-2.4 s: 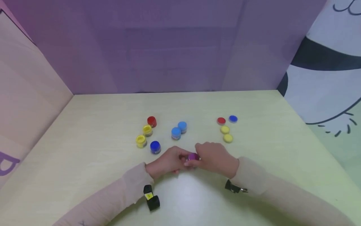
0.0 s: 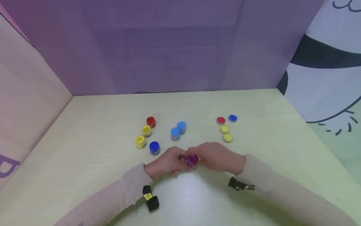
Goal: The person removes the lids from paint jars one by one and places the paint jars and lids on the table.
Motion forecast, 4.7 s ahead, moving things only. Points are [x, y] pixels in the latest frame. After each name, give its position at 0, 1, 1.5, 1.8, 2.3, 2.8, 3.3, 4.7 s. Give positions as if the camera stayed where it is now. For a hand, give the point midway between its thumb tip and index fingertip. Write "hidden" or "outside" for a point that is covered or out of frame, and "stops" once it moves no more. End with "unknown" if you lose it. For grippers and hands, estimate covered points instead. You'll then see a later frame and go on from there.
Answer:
purple lid: [192, 159] [192, 159] [193, 158] [192, 158] [192, 157] [192, 158] [192, 157] [204, 151]
right hand: [192, 161] [192, 163] [194, 162] [194, 163] [193, 162] [192, 160] [194, 162] [206, 154]

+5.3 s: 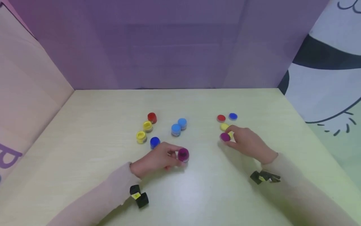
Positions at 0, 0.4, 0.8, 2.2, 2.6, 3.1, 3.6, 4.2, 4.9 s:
purple paint jar: [183, 155] [171, 144] [152, 127] [129, 114] [135, 117] [139, 119] stops
purple lid: [225, 137] [235, 129] stops
left hand: [187, 159] [175, 148] [156, 131] [135, 117] [139, 119] [142, 122] [142, 122] [142, 123] [136, 119]
right hand: [226, 139] [236, 130] [237, 128] [228, 127] [202, 132] [188, 126] [184, 123] [182, 123] [186, 126]

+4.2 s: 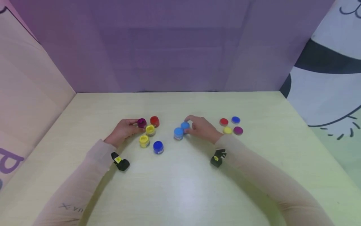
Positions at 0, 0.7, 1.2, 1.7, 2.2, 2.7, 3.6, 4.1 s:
light blue paint jar: [186, 129] [190, 133] [194, 138] [193, 148] [193, 157] [196, 163] stops
light blue lid: [185, 126] [189, 128] [194, 135] [193, 144] [194, 153] [196, 159] stops
left hand: [144, 126] [139, 122] [141, 120] [163, 133] [181, 148] [190, 158] [195, 163] [199, 165]
right hand: [185, 126] [190, 130] [194, 136] [193, 146] [193, 155] [195, 161] [196, 163] [198, 164]

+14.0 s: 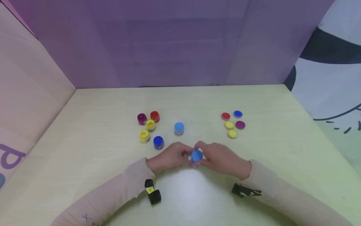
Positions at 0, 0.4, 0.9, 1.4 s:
light blue lid: [197, 155] [197, 154] [202, 152] [212, 147]
right hand: [197, 157] [198, 156] [202, 153] [212, 149]

